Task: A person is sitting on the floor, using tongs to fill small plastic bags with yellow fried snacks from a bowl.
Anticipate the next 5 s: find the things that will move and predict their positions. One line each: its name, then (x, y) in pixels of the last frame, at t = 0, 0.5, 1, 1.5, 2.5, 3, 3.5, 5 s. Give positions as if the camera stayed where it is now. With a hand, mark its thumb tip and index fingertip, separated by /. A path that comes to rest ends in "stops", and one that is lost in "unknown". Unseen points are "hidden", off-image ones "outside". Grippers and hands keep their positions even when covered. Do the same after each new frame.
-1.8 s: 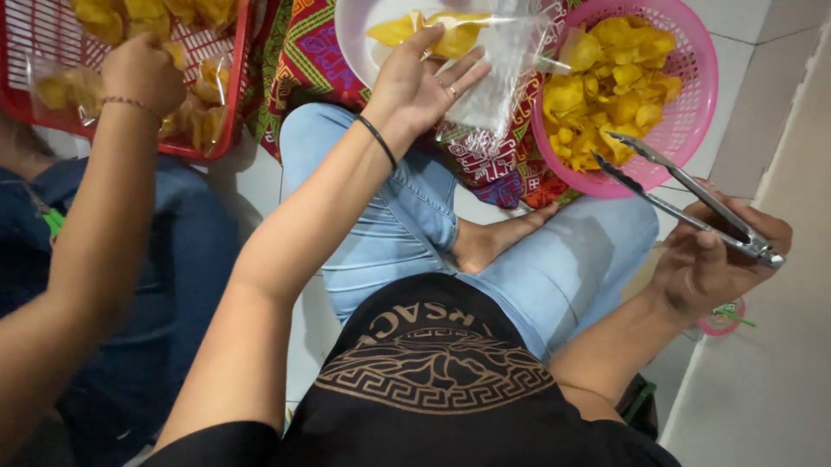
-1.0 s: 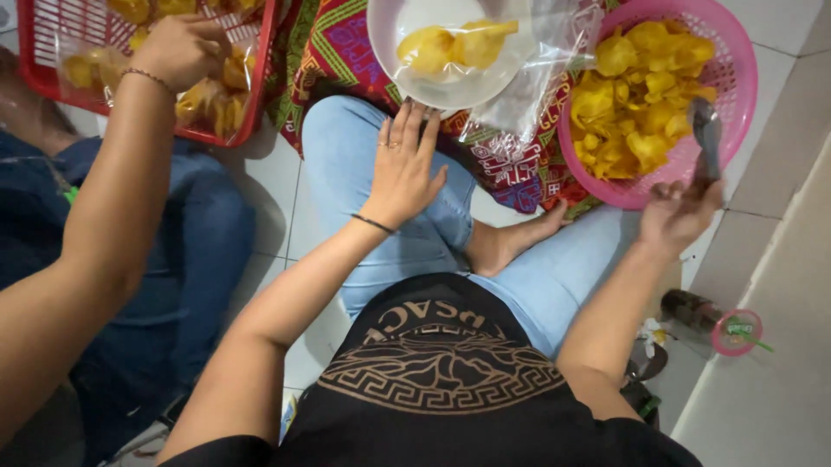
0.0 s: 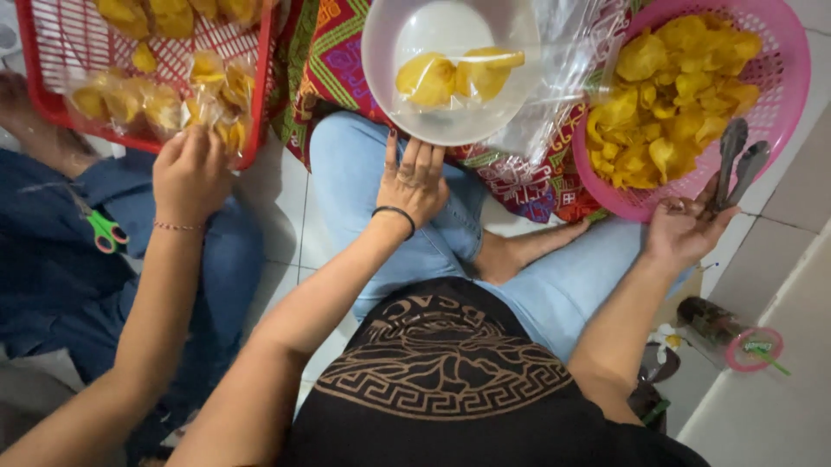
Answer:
metal tongs: (735, 169) (732, 149) (744, 107) (753, 88) (765, 89) (688, 78) (629, 79) (578, 91)
small clear plastic bag of yellow chips: (464, 75) (464, 75) (464, 75) (464, 75) (464, 75) (464, 75) (464, 75) (487, 53)
small yellow chip: hidden hidden hidden hidden hidden (576, 57) (517, 73) hidden
left hand: (436, 171)/(440, 136) (454, 179)/(439, 137) (449, 173)/(440, 129) (448, 176)/(437, 128) (448, 173)/(443, 125) (451, 174)/(448, 126) (450, 172)/(449, 126) (479, 79)/(501, 20)
right hand: (737, 209)/(732, 187) (743, 190)/(732, 161) (737, 117)/(774, 110) (745, 95)/(773, 89) (780, 104)/(802, 106) (696, 81)/(723, 78) (638, 86)/(662, 68) (585, 107)/(611, 84)

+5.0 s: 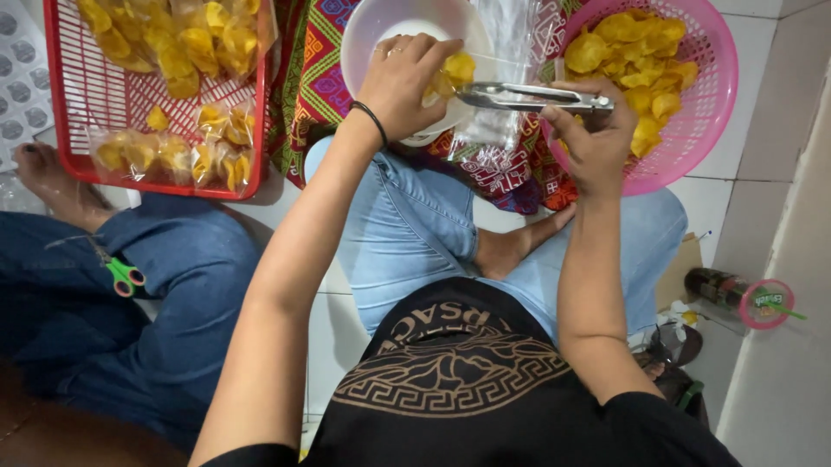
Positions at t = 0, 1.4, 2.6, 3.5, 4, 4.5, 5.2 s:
metal tongs: (535, 97) (689, 119) (686, 123) (690, 122) (682, 119) (691, 121) (636, 135)
small clear plastic bag of yellow chips: (448, 73) (421, 70) (421, 70) (421, 70) (421, 70) (421, 70) (434, 52)
left hand: (444, 97)/(456, 42) (433, 192)/(411, 145) (438, 192)/(415, 140) (436, 192)/(411, 137) (431, 197)/(409, 144) (432, 178)/(427, 137) (418, 81)/(426, 13)
right hand: (544, 111)/(564, 87) (709, 158)/(698, 138) (702, 159)/(692, 142) (700, 153)/(691, 140) (706, 149)/(682, 141) (707, 152)/(698, 141) (634, 137)/(654, 125)

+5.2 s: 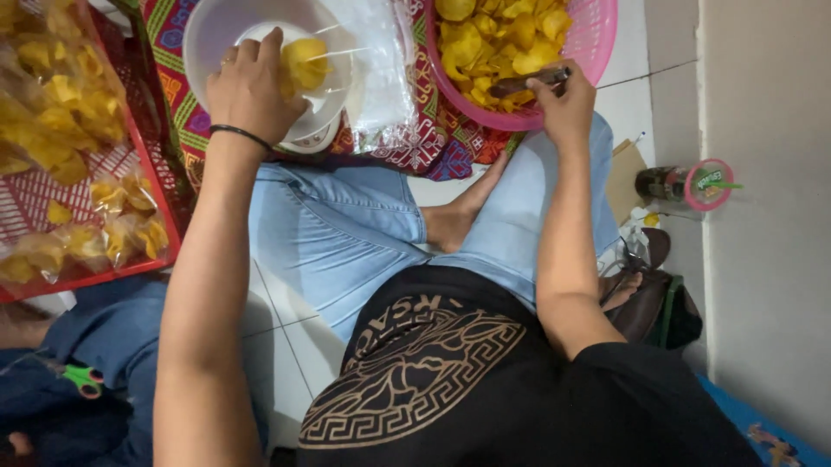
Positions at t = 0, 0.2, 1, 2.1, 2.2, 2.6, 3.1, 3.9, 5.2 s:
metal tongs: (532, 82) (540, 75) (522, 78) (601, 72) (602, 74) (577, 123) (498, 150) (585, 123) (578, 62)
small clear plastic bag of yellow chips: (299, 65) (287, 55) (273, 169) (367, 190) (371, 193) (371, 194) (376, 193) (372, 187) (272, 79)
left hand: (297, 98)/(274, 29) (294, 82)/(261, 30) (301, 201)/(294, 140) (366, 226)/(356, 181) (366, 224)/(355, 182) (354, 225)/(348, 174) (362, 223)/(352, 170) (355, 220)/(342, 174) (316, 169)/(310, 157)
right hand: (532, 84)/(546, 67) (540, 75)/(553, 67) (515, 95)/(522, 65) (645, 76)/(645, 57) (642, 73)/(661, 41) (603, 132)/(603, 88) (503, 175)/(502, 130) (626, 125)/(632, 87) (611, 81)/(604, 81)

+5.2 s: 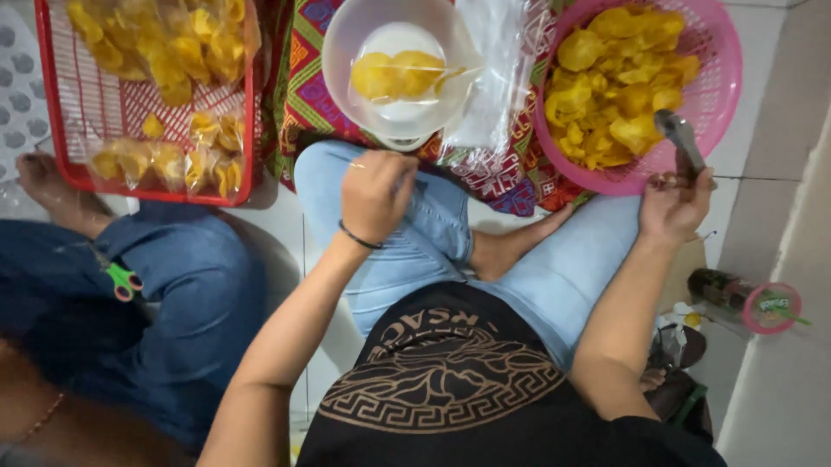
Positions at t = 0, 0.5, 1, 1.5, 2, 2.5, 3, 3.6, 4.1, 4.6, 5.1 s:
metal tongs: (682, 143) (685, 149) (688, 144) (688, 147) (685, 145) (685, 145) (682, 138) (683, 134) (685, 139) (677, 124) (676, 118)
small clear plastic bag of yellow chips: (406, 75) (406, 75) (406, 75) (406, 75) (406, 75) (406, 75) (406, 75) (406, 75) (406, 75) (382, 68) (376, 69)
left hand: (412, 174)/(412, 162) (409, 196)/(394, 151) (402, 184)/(399, 148) (425, 194)/(397, 143) (412, 178)/(399, 143) (431, 187)/(403, 134) (421, 188)/(412, 145) (425, 222)/(415, 174) (397, 132)/(377, 82) (368, 98)/(367, 23) (371, 97)/(368, 40)
right hand: (710, 172)/(703, 169) (711, 177)/(702, 160) (721, 176)/(703, 161) (711, 177)/(704, 149) (712, 175)/(699, 159) (711, 172)/(697, 156) (707, 167)/(693, 151) (710, 166)/(695, 149) (711, 166)/(700, 141) (712, 160)/(696, 133) (705, 160)/(690, 142)

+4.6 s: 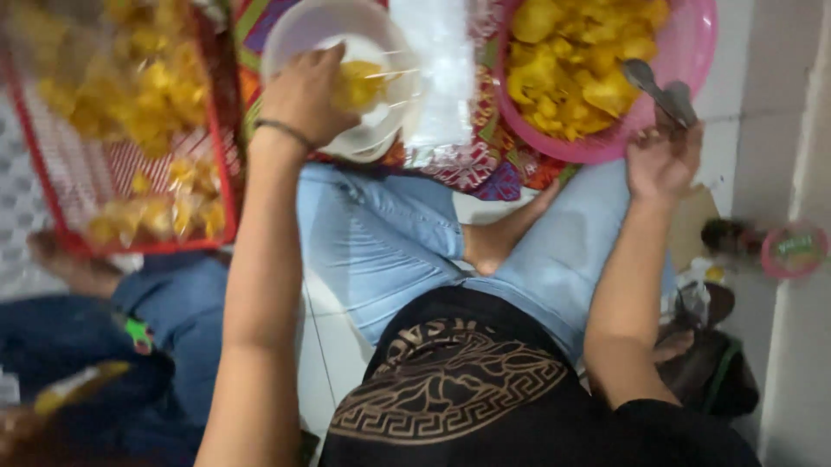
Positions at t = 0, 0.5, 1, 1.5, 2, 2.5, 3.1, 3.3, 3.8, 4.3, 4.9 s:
metal tongs: (662, 96) (659, 90) (598, 117) (593, 114) (653, 139) (668, 121) (599, 111) (634, 118) (715, 134) (616, 168) (644, 158)
small clear plastic bag of yellow chips: (360, 84) (352, 86) (320, 119) (438, 213) (425, 196) (421, 185) (430, 192) (428, 191) (432, 187) (437, 188) (449, 187)
left hand: (350, 115)/(338, 44) (350, 113)/(339, 61) (353, 167)/(324, 140) (437, 242)/(416, 203) (425, 217)/(403, 179) (420, 208)/(401, 168) (429, 215)/(412, 174) (429, 213)/(409, 174) (429, 208)/(410, 171) (432, 209)/(411, 170) (438, 215)/(418, 177)
right hand: (703, 126)/(683, 102) (696, 127)/(678, 112) (596, 121)/(610, 112) (599, 114)/(610, 114) (677, 149)/(693, 140) (697, 119)/(736, 109) (592, 110)/(603, 106) (611, 110)/(622, 111) (706, 133)/(737, 118) (625, 169)/(654, 159) (672, 172)/(698, 153)

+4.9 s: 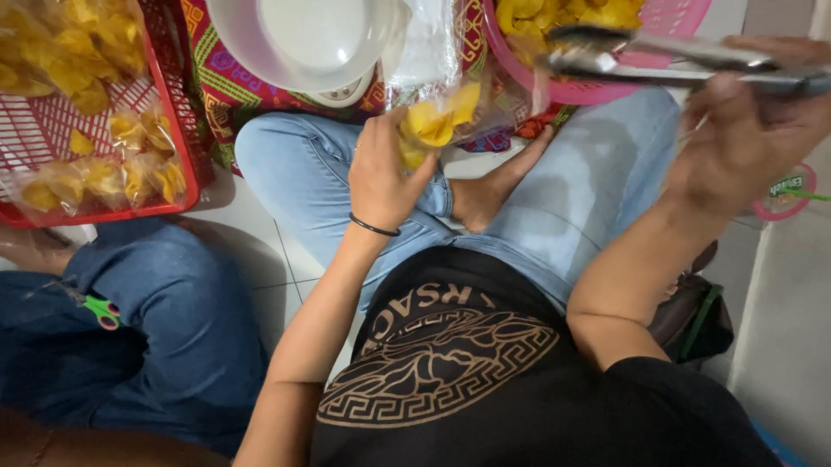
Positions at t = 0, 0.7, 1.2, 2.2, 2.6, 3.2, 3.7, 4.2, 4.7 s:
metal tongs: (686, 61) (611, 16) (634, 26) (623, 31) (626, 33) (633, 35) (637, 37) (618, 42) (700, 28)
small clear plastic bag of yellow chips: (441, 119) (428, 124) stops
right hand: (722, 77)/(758, 47) (608, 21)/(631, 3) (640, 24)/(655, 17) (611, 52)/(635, 18) (612, 54)/(636, 21) (630, 48)/(652, 22) (636, 41)/(655, 29) (615, 46)/(631, 26) (731, 37)/(759, 20)

